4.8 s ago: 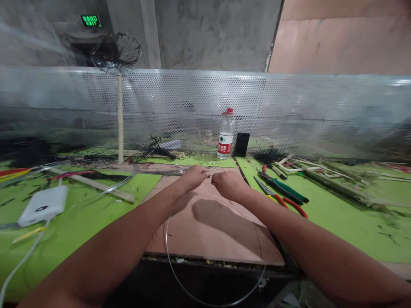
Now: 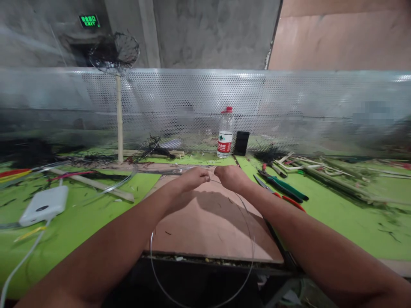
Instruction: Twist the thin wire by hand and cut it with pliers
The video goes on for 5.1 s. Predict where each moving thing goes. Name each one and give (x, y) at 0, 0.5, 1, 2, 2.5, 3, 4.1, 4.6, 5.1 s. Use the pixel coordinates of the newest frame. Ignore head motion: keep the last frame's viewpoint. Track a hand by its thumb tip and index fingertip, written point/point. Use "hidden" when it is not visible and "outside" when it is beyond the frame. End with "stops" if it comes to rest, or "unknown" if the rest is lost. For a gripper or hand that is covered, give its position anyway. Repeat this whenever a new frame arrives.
silver wire hoop: (202, 243) (211, 232) (214, 231) (210, 236) (202, 244) (211, 234) (208, 240) (209, 237) (201, 243)
left hand: (209, 180)/(204, 184) (205, 172)/(202, 177) (206, 162)/(201, 169) (210, 168)/(208, 174) (211, 180)/(208, 184) (206, 171)/(204, 176) (211, 169)/(209, 176) (210, 167)/(208, 173) (211, 177)/(207, 181)
right hand: (220, 175)/(218, 177) (213, 185)/(212, 188) (231, 160)/(233, 164) (212, 177)/(211, 178) (218, 175)/(220, 177) (214, 180)/(215, 183) (213, 174)/(210, 178) (213, 181)/(210, 177) (221, 173)/(217, 173)

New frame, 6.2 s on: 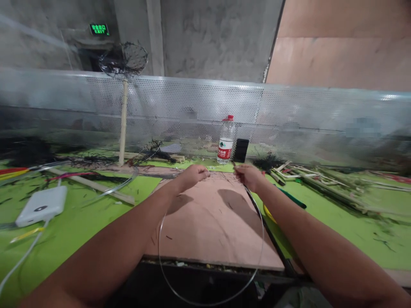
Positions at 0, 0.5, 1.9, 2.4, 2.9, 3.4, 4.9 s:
right hand: (233, 165)/(234, 170) (217, 179)/(211, 186) (222, 180)/(219, 181) (225, 168)/(223, 169) (219, 176)/(213, 183) (216, 183)/(216, 184) (229, 165)/(228, 174)

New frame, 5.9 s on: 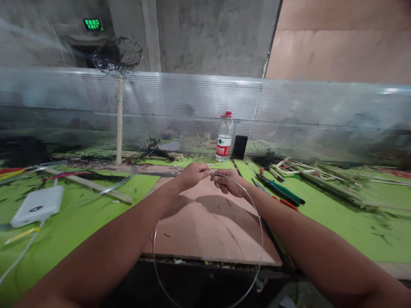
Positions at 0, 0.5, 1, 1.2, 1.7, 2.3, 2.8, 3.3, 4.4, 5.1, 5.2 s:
silver wire hoop: (208, 243) (203, 248) (209, 241) (211, 237) (213, 239) (212, 246) (210, 245) (204, 250) (214, 242) (214, 238) (211, 241)
left hand: (212, 172)/(210, 178) (213, 179)/(208, 184) (208, 177)/(203, 182) (206, 175)/(202, 180) (210, 173)/(206, 178) (213, 173)/(209, 179) (212, 173)/(210, 180) (212, 182)/(209, 186) (211, 169)/(208, 174) stops
right hand: (213, 180)/(213, 181) (220, 176)/(217, 177) (220, 179)/(217, 180) (217, 183)/(214, 184) (233, 158)/(232, 161) (215, 179)/(211, 184) (214, 182)/(212, 182) (222, 179)/(215, 180) (220, 176)/(221, 180) (217, 171)/(211, 179) (218, 169)/(209, 181)

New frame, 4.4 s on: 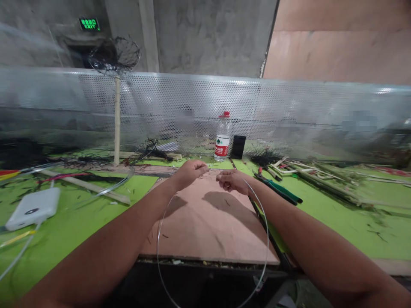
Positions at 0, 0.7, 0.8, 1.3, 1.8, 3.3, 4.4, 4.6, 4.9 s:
silver wire hoop: (213, 242) (212, 238) (210, 241) (209, 242) (199, 251) (208, 242) (201, 246) (206, 239) (209, 232)
left hand: (209, 169)/(206, 174) (209, 169)/(206, 175) (209, 170)/(207, 176) (210, 171)/(208, 176) (208, 184)/(205, 188) (210, 172)/(208, 177) (208, 180)/(204, 183) (206, 176)/(202, 180) (203, 171)/(200, 176)
right hand: (218, 176)/(220, 179) (215, 171)/(209, 179) (216, 169)/(207, 181) (212, 179)/(212, 180) (218, 180)/(215, 182) (211, 179)/(209, 180) (220, 176)/(216, 177) (219, 177)/(216, 178) (214, 182)/(213, 184)

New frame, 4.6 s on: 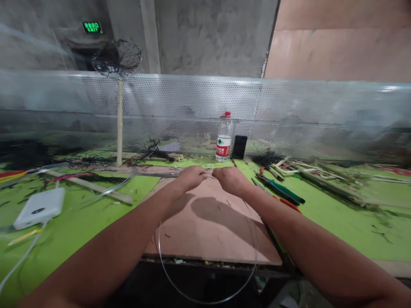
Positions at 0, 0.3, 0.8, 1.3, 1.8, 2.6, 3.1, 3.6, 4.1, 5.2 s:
silver wire hoop: (207, 240) (210, 232) (215, 240) (211, 243) (209, 245) (213, 238) (212, 241) (212, 241) (214, 240) (205, 250)
left hand: (208, 176)/(203, 181) (204, 171)/(202, 176) (209, 167)/(206, 173) (212, 172)/(211, 177) (212, 174)/(209, 180) (206, 175)/(203, 179) (209, 171)/(206, 176) (210, 172)/(206, 179) (211, 172)/(208, 179) (212, 182)/(210, 185)
right hand: (220, 178)/(218, 179) (215, 182)/(215, 184) (224, 168)/(225, 173) (213, 179)/(211, 180) (216, 177)/(215, 180) (217, 180)/(216, 181) (224, 167)/(227, 171) (216, 171)/(209, 179) (218, 168)/(208, 182) (216, 179)/(216, 182)

